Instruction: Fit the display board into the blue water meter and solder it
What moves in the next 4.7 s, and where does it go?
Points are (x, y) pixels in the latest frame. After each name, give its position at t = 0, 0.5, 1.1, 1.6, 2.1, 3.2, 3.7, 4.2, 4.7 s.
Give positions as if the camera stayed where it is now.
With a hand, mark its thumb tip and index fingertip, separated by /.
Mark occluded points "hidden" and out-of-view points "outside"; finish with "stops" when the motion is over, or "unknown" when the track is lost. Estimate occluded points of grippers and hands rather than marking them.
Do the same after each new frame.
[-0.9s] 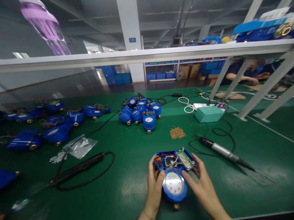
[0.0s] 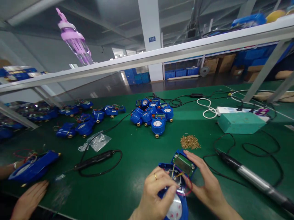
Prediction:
green LCD display board: (184, 164) (178, 156) (175, 155) (177, 157) (177, 161) (181, 165) stops
left hand: (174, 186)/(179, 190) (173, 173)/(180, 172) (175, 162)/(176, 167) (178, 165)/(178, 171) (183, 178)/(182, 177) (177, 167)/(175, 169) (177, 170)/(172, 167) (179, 165)/(172, 166) (178, 166)/(172, 167)
right hand: (185, 173)/(186, 157) (181, 165)/(181, 153) (179, 166)/(179, 157) (183, 168)/(180, 161) (188, 171)/(182, 161) (186, 172)/(188, 166) (184, 172)/(186, 165) stops

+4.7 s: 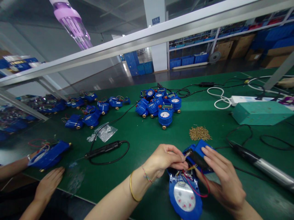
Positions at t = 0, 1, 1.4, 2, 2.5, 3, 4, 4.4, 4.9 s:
green LCD display board: (198, 158) (199, 160) (199, 160) (199, 159) (200, 161) (197, 160) (185, 155) (186, 156) (184, 154)
left hand: (191, 158)/(184, 159) (193, 164)/(184, 162) (194, 164)/(185, 163) (195, 162)/(184, 161) (189, 164)/(186, 167) (190, 168)/(192, 143) (182, 166)/(179, 146) stops
right hand: (198, 165)/(205, 157) (198, 166)/(205, 156) (197, 167)/(206, 156) (198, 165)/(207, 152) (199, 169)/(205, 153) (198, 170)/(201, 149) (193, 175)/(184, 166) (187, 169)/(182, 167) (195, 178)/(189, 174)

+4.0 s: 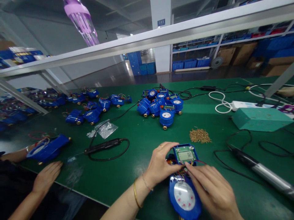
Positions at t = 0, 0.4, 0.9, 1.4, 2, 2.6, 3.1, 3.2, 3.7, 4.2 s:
right hand: (193, 175)/(185, 166) (188, 168)/(183, 167) (194, 178)/(189, 174) (193, 165)/(187, 167) (191, 163)/(187, 168) (191, 163)/(189, 169) (189, 163)/(189, 171) (189, 163)/(189, 172) (188, 162)/(188, 172) (187, 165)/(188, 169)

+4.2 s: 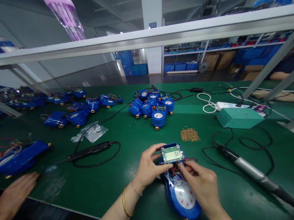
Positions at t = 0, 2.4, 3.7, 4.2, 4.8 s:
green LCD display board: (172, 155) (165, 154) (169, 155) (177, 167) (177, 167)
left hand: (172, 167)/(167, 147) (173, 163)/(165, 149) (176, 165)/(167, 149) (185, 180)/(175, 157) (186, 181)/(176, 158)
right hand: (179, 165)/(179, 169) (176, 141)/(176, 142) (182, 163)/(183, 169) (180, 163)/(183, 171) (193, 172)/(199, 189)

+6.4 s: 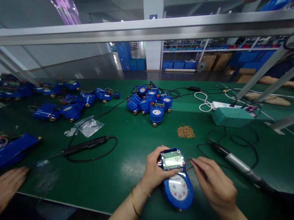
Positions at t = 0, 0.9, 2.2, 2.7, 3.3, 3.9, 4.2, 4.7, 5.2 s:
blue water meter: (177, 181) (187, 189) (190, 183) (185, 178) (186, 173) (183, 164) (182, 160) stops
green LCD display board: (173, 160) (173, 160) (172, 159) (173, 165) (174, 167) (172, 168) (172, 166) (168, 163) (166, 159)
left hand: (180, 172)/(171, 152) (181, 172)/(172, 150) (181, 168)/(172, 151) (182, 177)/(173, 155) (178, 176)/(174, 155) (175, 176)/(171, 156) (174, 174)/(170, 154) (172, 171)/(166, 153) (172, 166)/(163, 151)
right hand: (195, 166)/(192, 160) (191, 158)/(193, 166) (181, 161)/(180, 166) (186, 167)/(179, 166) (184, 167)/(179, 165) (188, 168)/(180, 166) (187, 168)/(181, 163) (183, 166)/(180, 163) (180, 164)/(175, 164)

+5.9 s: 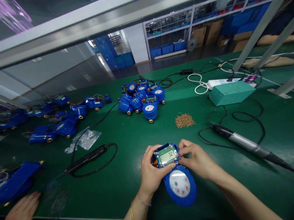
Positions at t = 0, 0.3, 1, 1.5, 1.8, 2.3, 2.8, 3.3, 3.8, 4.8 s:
green LCD display board: (166, 156) (170, 158) (173, 158) (174, 157) (173, 157) (172, 156) stops
left hand: (174, 163)/(164, 147) (177, 166)/(165, 149) (183, 169)/(171, 150) (183, 169)/(172, 150) (181, 167)/(170, 149) (179, 165)/(170, 149) (179, 164)/(169, 148) stops
right hand: (177, 158)/(177, 164) (179, 157)/(179, 164) (184, 157)/(182, 160) (187, 160)/(185, 155) (187, 156)/(184, 156) (185, 155)/(184, 158) (194, 159)/(186, 151) (185, 161)/(182, 155) (185, 161)/(181, 159) (183, 154)/(182, 162)

